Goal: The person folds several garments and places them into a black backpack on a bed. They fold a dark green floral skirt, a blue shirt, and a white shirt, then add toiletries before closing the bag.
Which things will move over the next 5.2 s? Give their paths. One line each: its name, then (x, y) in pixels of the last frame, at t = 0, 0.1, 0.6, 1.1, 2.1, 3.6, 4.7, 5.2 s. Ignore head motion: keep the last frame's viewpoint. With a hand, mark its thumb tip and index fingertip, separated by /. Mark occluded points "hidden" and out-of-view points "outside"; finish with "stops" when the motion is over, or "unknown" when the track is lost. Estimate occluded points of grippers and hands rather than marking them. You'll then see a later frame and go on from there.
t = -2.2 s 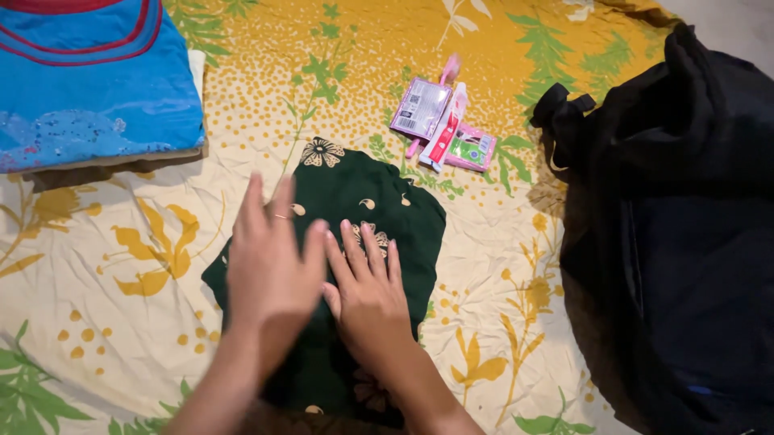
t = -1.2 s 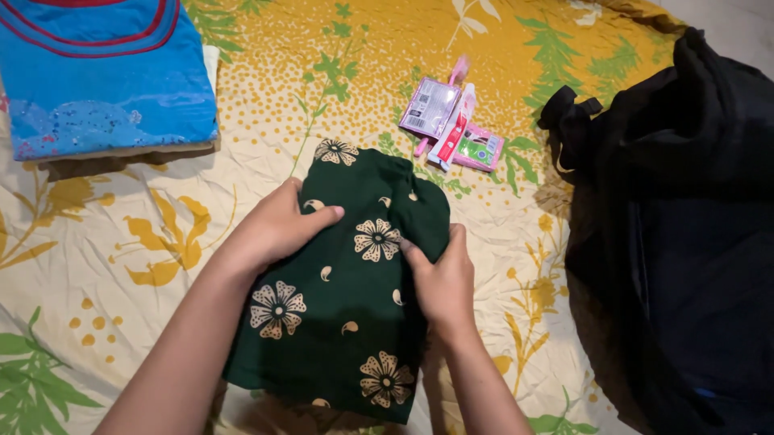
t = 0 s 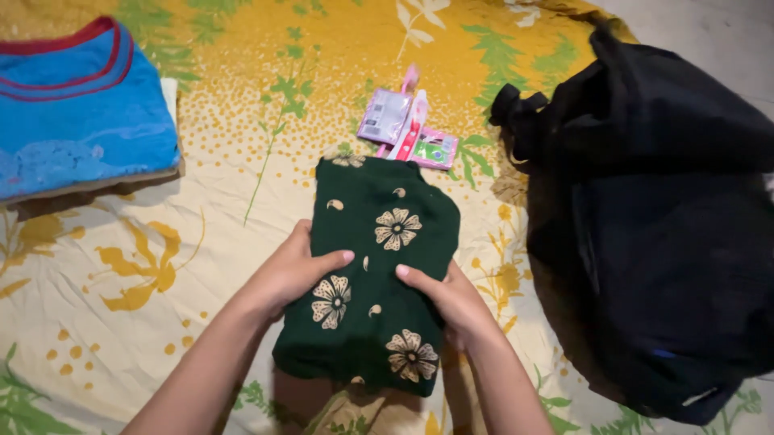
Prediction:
dark green floral skirt: (369, 272) (376, 277) (581, 285) outside (740, 252) outside outside (724, 285)
black backpack: (659, 224) (659, 224) (659, 224) (659, 224) (659, 224) (732, 216) (695, 222) (680, 234)
left hand: (348, 255)/(331, 229) (357, 258)/(343, 232) (530, 244)/(533, 209) outside (767, 146)/outside outside outside (743, 200)/(762, 184)
right hand: (401, 270)/(406, 254) (408, 275)/(411, 251) (627, 255)/(597, 203) outside outside (718, 190)/(701, 175) (659, 201)/(710, 155) (621, 185)/(614, 175)

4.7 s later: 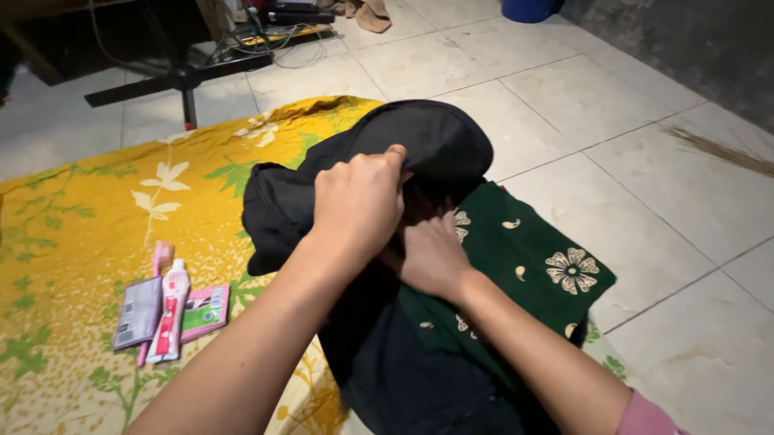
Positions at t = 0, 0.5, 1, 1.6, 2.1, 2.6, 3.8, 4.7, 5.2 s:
dark green floral skirt: (508, 272) (508, 271) (503, 280) (505, 296) (494, 288) (488, 286) (475, 258) (491, 282) (498, 271)
black backpack: (393, 266) (405, 273) (409, 271) (404, 262) (404, 267) (404, 269) (391, 267) (403, 274) (398, 270)
left hand: (401, 172)/(397, 159) (405, 233)/(411, 212) (462, 246)/(428, 185) (525, 273)/(506, 218) (532, 275)/(524, 237) (528, 272)/(519, 235) (541, 324)/(538, 249) (421, 217)/(400, 119) (388, 192)/(392, 183)
right hand: (369, 256)/(386, 196) (393, 226)/(391, 217) (529, 195)/(534, 178) (540, 226)/(534, 217) (556, 237)/(542, 227) (549, 228)/(557, 206) (596, 290)/(590, 302) (450, 223)/(460, 201) (395, 252)/(413, 195)

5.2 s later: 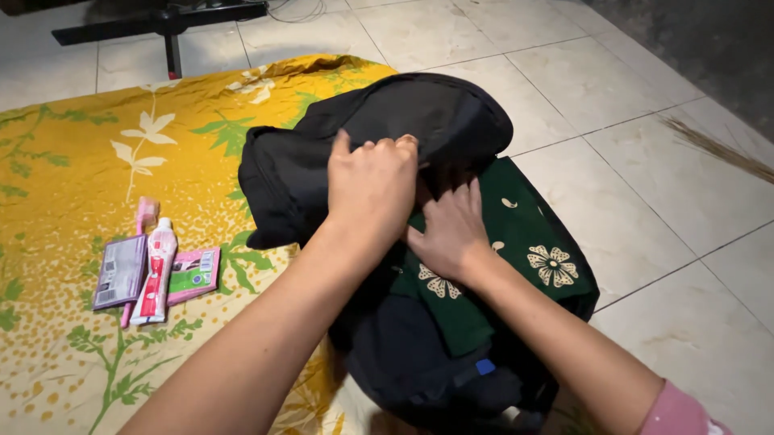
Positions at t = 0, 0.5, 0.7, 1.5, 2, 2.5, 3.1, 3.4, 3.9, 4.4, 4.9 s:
dark green floral skirt: (496, 251) (499, 248) (498, 240) (520, 249) stops
blue shirt with red trim: hidden hidden hidden outside outside outside outside outside outside outside (159, 338)
folded white shirt: hidden hidden hidden outside outside outside outside outside outside (36, 355) (223, 376)
black backpack: (399, 242) (418, 242) (425, 244) (445, 250) (421, 270) (423, 246) stops
left hand: (396, 159)/(400, 151) (423, 203)/(427, 187) (416, 192)/(416, 184) (224, 312)/(222, 238) (50, 373)/(16, 304) outside outside outside outside (5, 393)/outside (189, 396)/(188, 324)
right hand: (396, 224)/(419, 166) (396, 204)/(406, 201) (393, 209)/(382, 190) (395, 256)/(420, 242) (299, 317)/(336, 316) (236, 357)/(233, 319) (84, 416)/(50, 375) (101, 399)/(67, 360) (104, 396)/(83, 358) (141, 376)/(118, 343) (252, 344)/(237, 317)

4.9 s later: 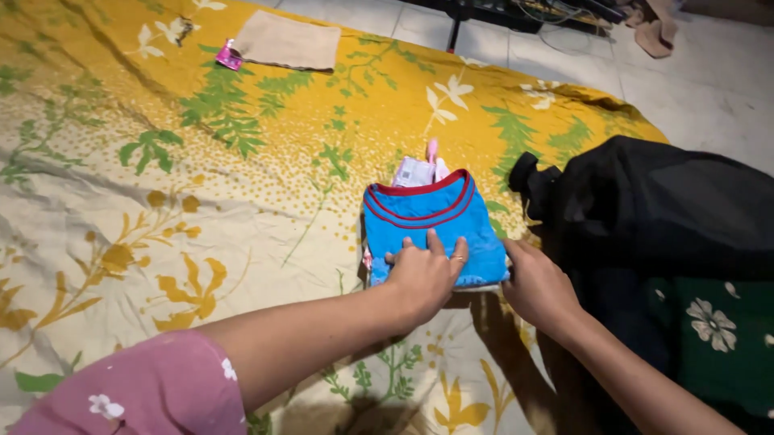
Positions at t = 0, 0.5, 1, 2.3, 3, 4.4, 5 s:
blue shirt with red trim: (433, 236) (439, 256) (433, 264) (433, 260) (456, 295) (418, 345) (418, 345)
red and white star-patterned shorts: hidden hidden hidden hidden (442, 241) (432, 257) (424, 255)
folded white shirt: (478, 288) (383, 289) (380, 309) stops
left hand: (439, 287)/(461, 237) (446, 326)/(464, 291) (400, 253)/(393, 254) (395, 245)/(387, 219) (441, 297)/(438, 292) (391, 266)/(384, 275) (382, 264)/(379, 261)
right hand: (508, 278)/(501, 252) (494, 279)/(485, 247) (444, 339)/(434, 266) (495, 259)/(503, 225) (519, 305)/(509, 290) (462, 286)/(474, 304) (455, 279)/(461, 262)

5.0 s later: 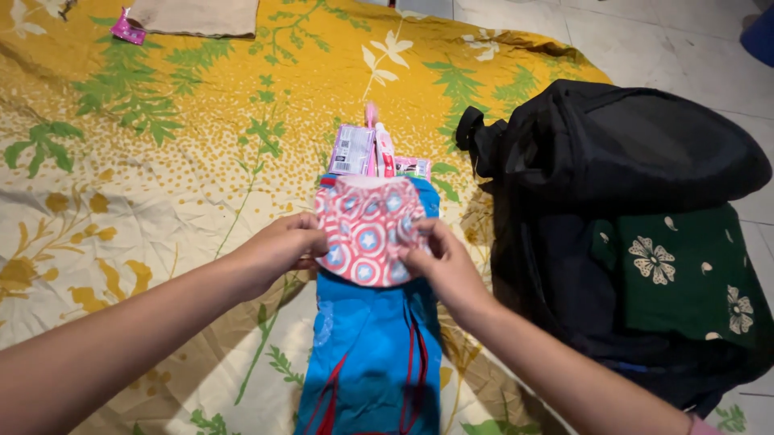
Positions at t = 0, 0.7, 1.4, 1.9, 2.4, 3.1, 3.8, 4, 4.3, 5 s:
blue shirt with red trim: (375, 320) (375, 320) (375, 320) (375, 320) (394, 328) (391, 239) (383, 244) (386, 241) (388, 215) (443, 249)
red and white star-patterned shorts: (370, 230) (392, 309) (383, 239) (382, 242) (382, 242) hidden hidden hidden hidden hidden
left hand: (328, 244)/(325, 240) (365, 287)/(377, 293) (345, 216)/(339, 174) (316, 349)/(365, 326) (352, 311)/(381, 291) (340, 254)/(340, 257) (336, 271)/(316, 260) (340, 266)/(326, 267) (335, 226)/(327, 254) (431, 247)/(457, 210)
right hand: (404, 251)/(411, 232) (428, 290)/(416, 302) (422, 233)/(446, 195) (435, 343)/(394, 324) (439, 308)/(405, 282) (439, 240)/(426, 243) (378, 321)/(382, 244) (373, 332)/(373, 249) (415, 277)/(379, 227) (452, 339)/(481, 236)

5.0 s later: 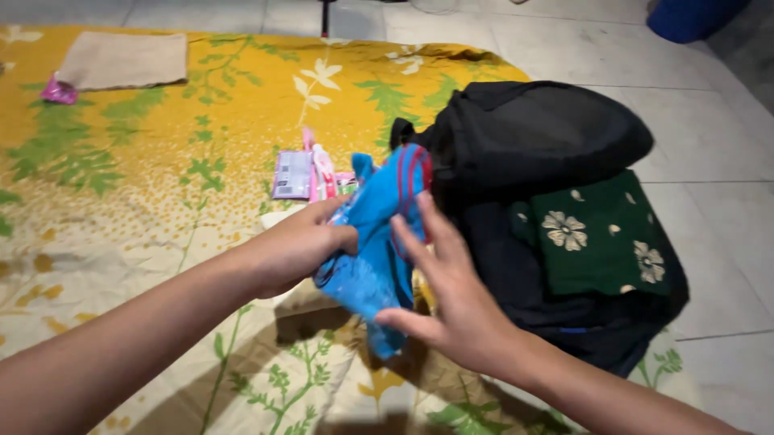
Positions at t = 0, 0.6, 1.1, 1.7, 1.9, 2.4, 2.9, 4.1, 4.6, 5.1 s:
blue shirt with red trim: (377, 248) (568, 330) (671, 258) (647, 200) (571, 221) (577, 233) (575, 239) (579, 249) (591, 257) (591, 257)
folded white shirt: (284, 220) (284, 220) (284, 220) (284, 220) (284, 220) (284, 220) (284, 220) (284, 220) (284, 220) (329, 266)
black backpack: (547, 205) (547, 205) (547, 205) (550, 211) (574, 203) (576, 199) (591, 189) (577, 212) stops
left hand: (355, 246)/(380, 210) (563, 292)/(584, 267) (506, 160)/(506, 137) (508, 208)/(516, 176) (494, 170)/(496, 158) (495, 144)/(502, 136) (510, 138)/(518, 126) (389, 275)/(390, 250) (325, 247)/(296, 207) (310, 286)/(251, 265)
right hand: (381, 324)/(390, 227) (590, 305)/(556, 276) (732, 249)/(705, 233) (720, 203)/(666, 192) (618, 222)/(600, 211) (605, 213)/(627, 181) (494, 229)/(520, 183) (498, 231)/(521, 197) (490, 256)/(508, 254) (406, 258)/(407, 244)

